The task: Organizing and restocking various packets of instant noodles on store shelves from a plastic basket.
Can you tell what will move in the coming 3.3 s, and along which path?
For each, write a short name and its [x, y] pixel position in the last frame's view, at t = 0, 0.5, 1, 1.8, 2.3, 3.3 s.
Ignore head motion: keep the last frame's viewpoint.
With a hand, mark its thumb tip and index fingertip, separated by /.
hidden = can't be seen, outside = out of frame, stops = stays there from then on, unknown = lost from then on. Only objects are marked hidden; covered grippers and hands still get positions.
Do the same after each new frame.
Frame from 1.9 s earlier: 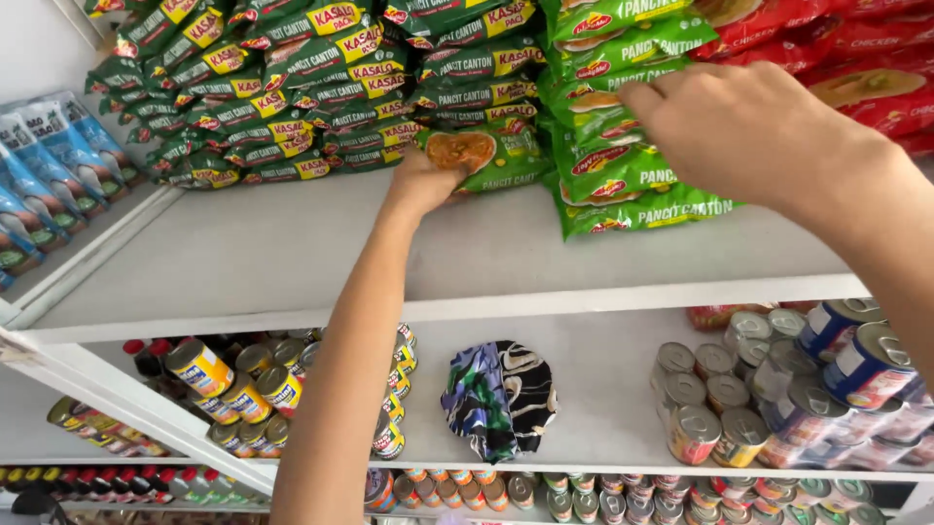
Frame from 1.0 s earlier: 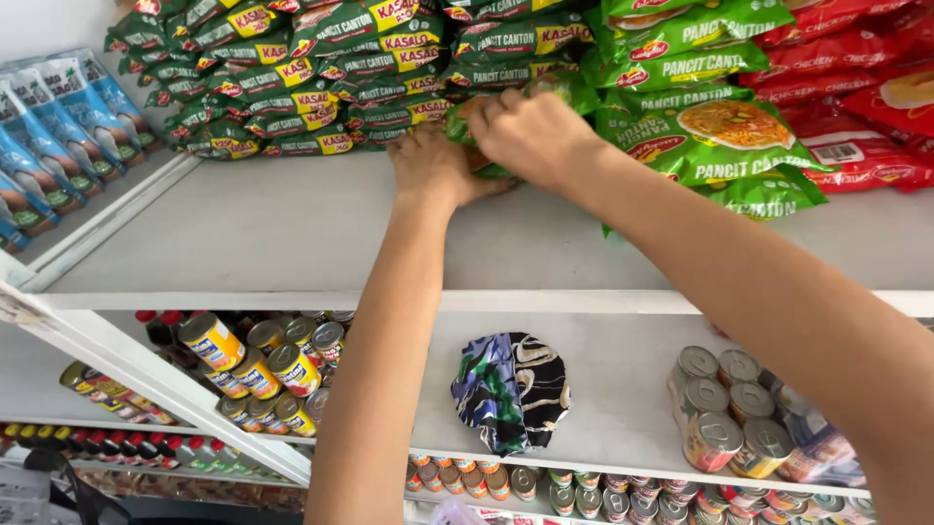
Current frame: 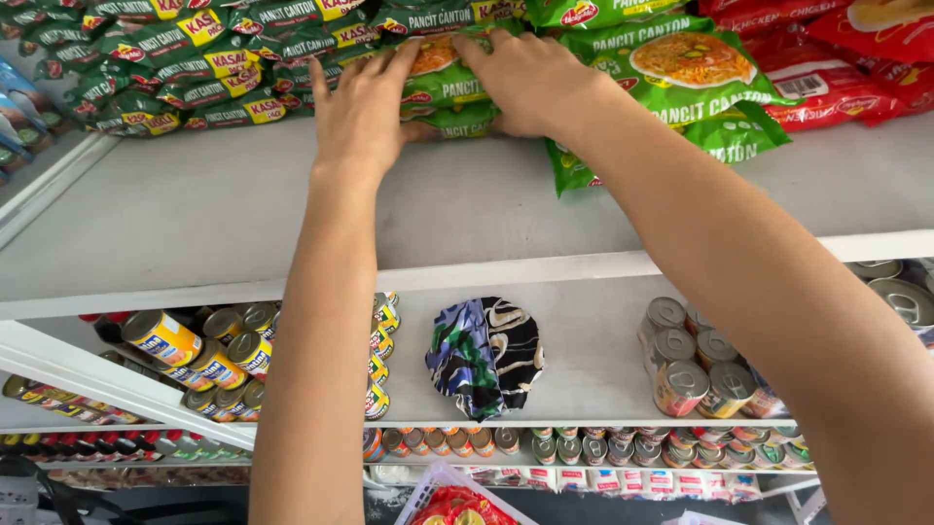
light green Pancit Canton packet: [452, 76] [448, 80] [473, 73] [471, 83] stops
light green Pancit Canton packet: [679, 73] [679, 73] [667, 98] outside [581, 9] [486, 27]
left hand: [428, 142]/[414, 38] [435, 157]/[401, 53] [457, 151]/[449, 47] [458, 140]/[394, 16] [467, 125]/[326, 9] [450, 140]/outside
right hand: [498, 139]/[460, 38] [505, 127]/[448, 42] [598, 117]/[596, 31] outside unknown

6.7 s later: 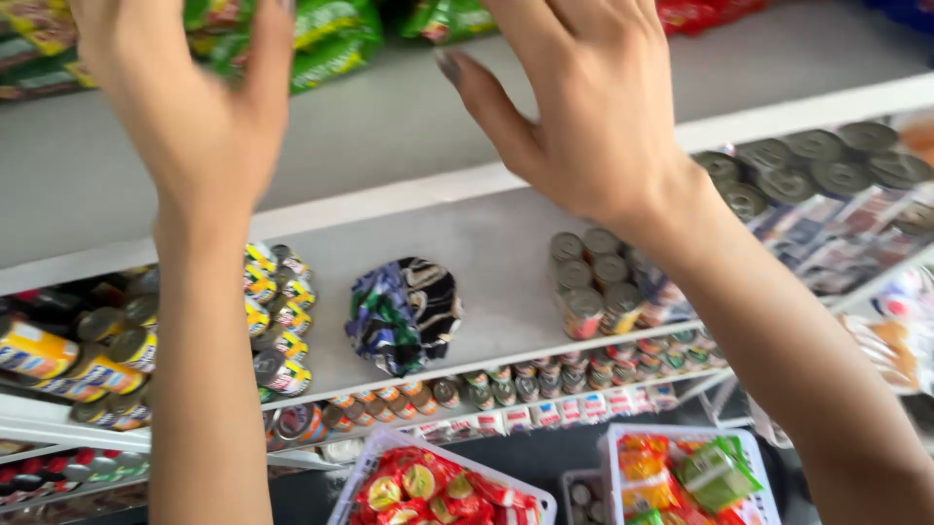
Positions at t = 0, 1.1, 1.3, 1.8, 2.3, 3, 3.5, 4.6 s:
light green Pancit Canton packet: hidden [684, 513] [691, 521] outside outside outside outside outside
left hand: [300, 74]/[275, 30] outside outside outside/[671, 496] [679, 482]/[673, 484] outside outside/[594, 487] outside
right hand: [484, 64]/[489, 25] outside/[698, 485] outside/[703, 483] outside outside/[721, 509] [807, 502]/[802, 495] [882, 473]/[846, 470] unknown

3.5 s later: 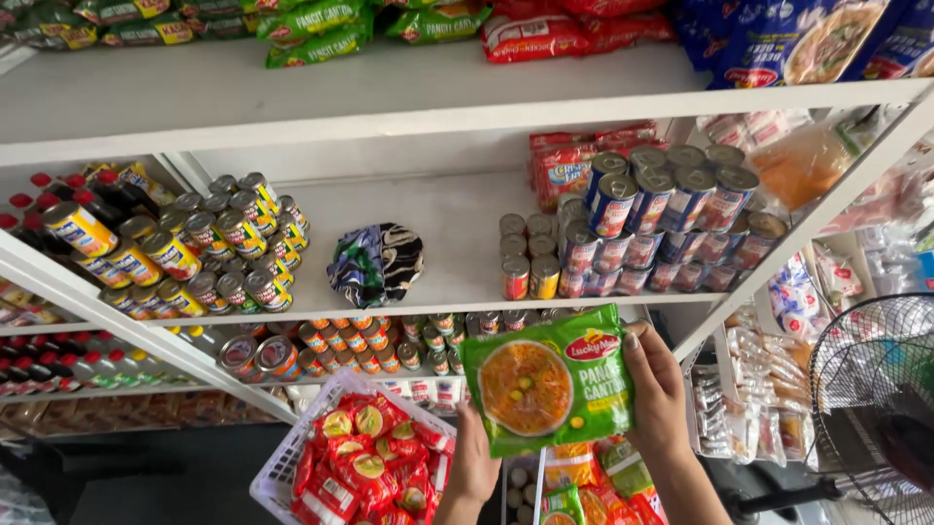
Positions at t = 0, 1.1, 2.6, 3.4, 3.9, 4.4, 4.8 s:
light green Pancit Canton packet: [549, 382] outside hidden hidden hidden hidden hidden
left hand: [459, 401]/[489, 373] outside [434, 49]/[436, 25] [414, 511]/[410, 500] [442, 522]/[433, 502] [439, 511]/[410, 494] [425, 502]/[410, 493]
right hand: [633, 341]/[616, 341] outside unknown

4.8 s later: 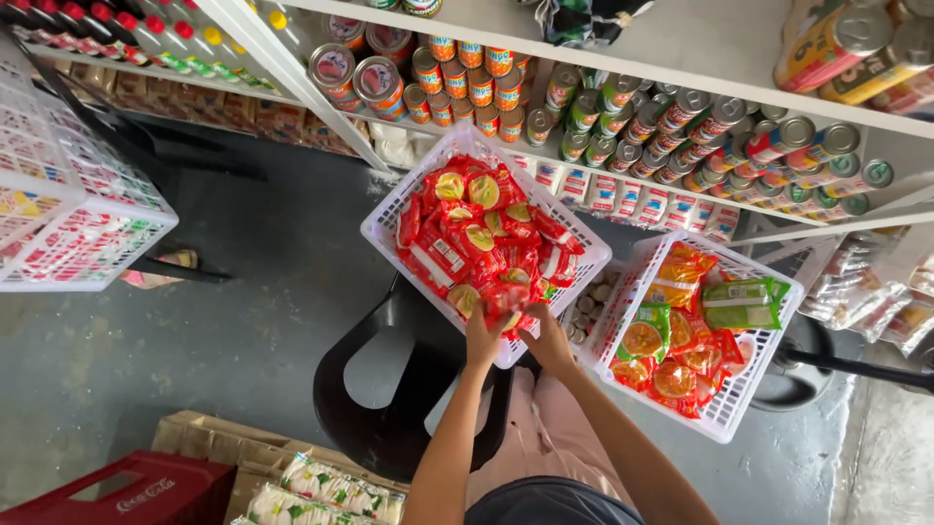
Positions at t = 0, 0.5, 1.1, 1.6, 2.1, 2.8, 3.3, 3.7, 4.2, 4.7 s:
red chicken noodle packet: [505, 305] [498, 307] [523, 299] [526, 335] [522, 329] [548, 308] [570, 286] [582, 236] [574, 203] [605, 190]
left hand: [511, 311]/[494, 297] [479, 297]/[470, 277] [478, 302]/[475, 297] [484, 308]/[480, 312] [476, 311]/[463, 310] [510, 281]/[505, 266] [530, 263]/[527, 259] [524, 223]/[522, 219] [515, 186]/[516, 196] [549, 168]/[545, 167]
right hand: [518, 332]/[521, 309] [506, 317]/[515, 294] [556, 294]/[551, 283] [574, 298]/[556, 302] [576, 295]/[570, 301] [596, 270]/[591, 279] [624, 254]/[617, 264] [638, 203]/[636, 208] [639, 165]/[634, 172] [667, 162]/[664, 175]

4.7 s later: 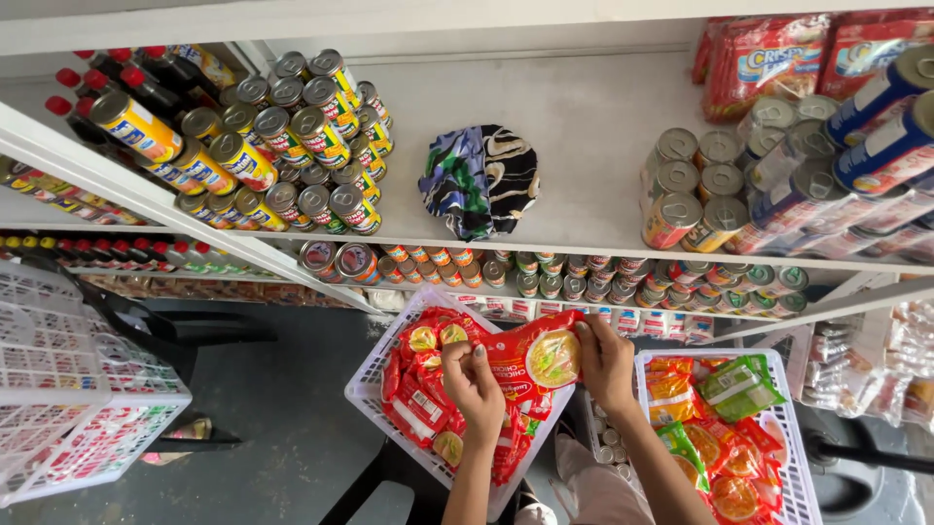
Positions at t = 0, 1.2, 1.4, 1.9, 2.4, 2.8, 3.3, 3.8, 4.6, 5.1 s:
red chicken noodle packet: [531, 357] [543, 354] [571, 346] [734, 296] outside outside outside outside outside outside
left hand: [478, 348]/[474, 347] [537, 369]/[523, 345] [570, 356]/[558, 338] [742, 318]/[717, 268] outside outside outside outside outside outside
right hand: [580, 323]/[582, 333] [556, 370]/[554, 345] [590, 357]/[591, 328] [747, 322]/[773, 260] unknown

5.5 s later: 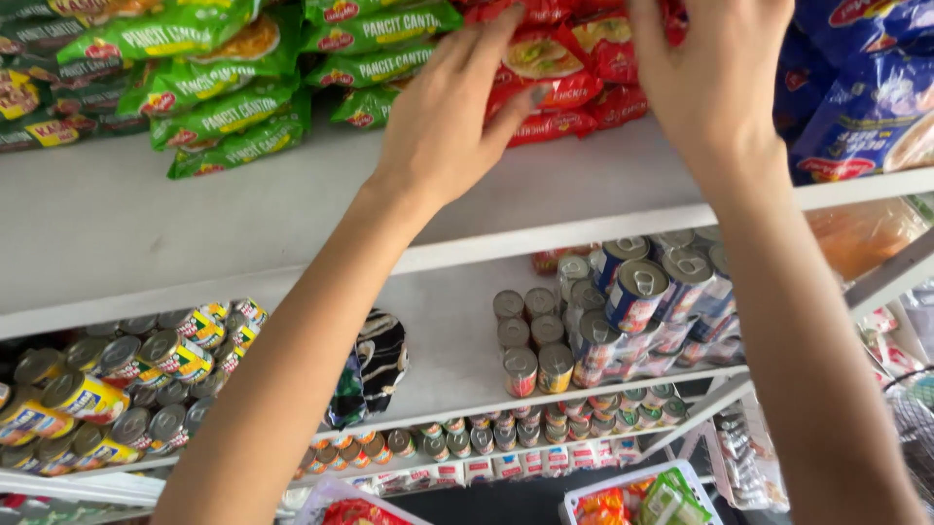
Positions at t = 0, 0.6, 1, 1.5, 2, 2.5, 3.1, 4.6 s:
left hand: [528, 107]/[517, 19] [384, 471]/[385, 458] outside outside outside outside outside outside

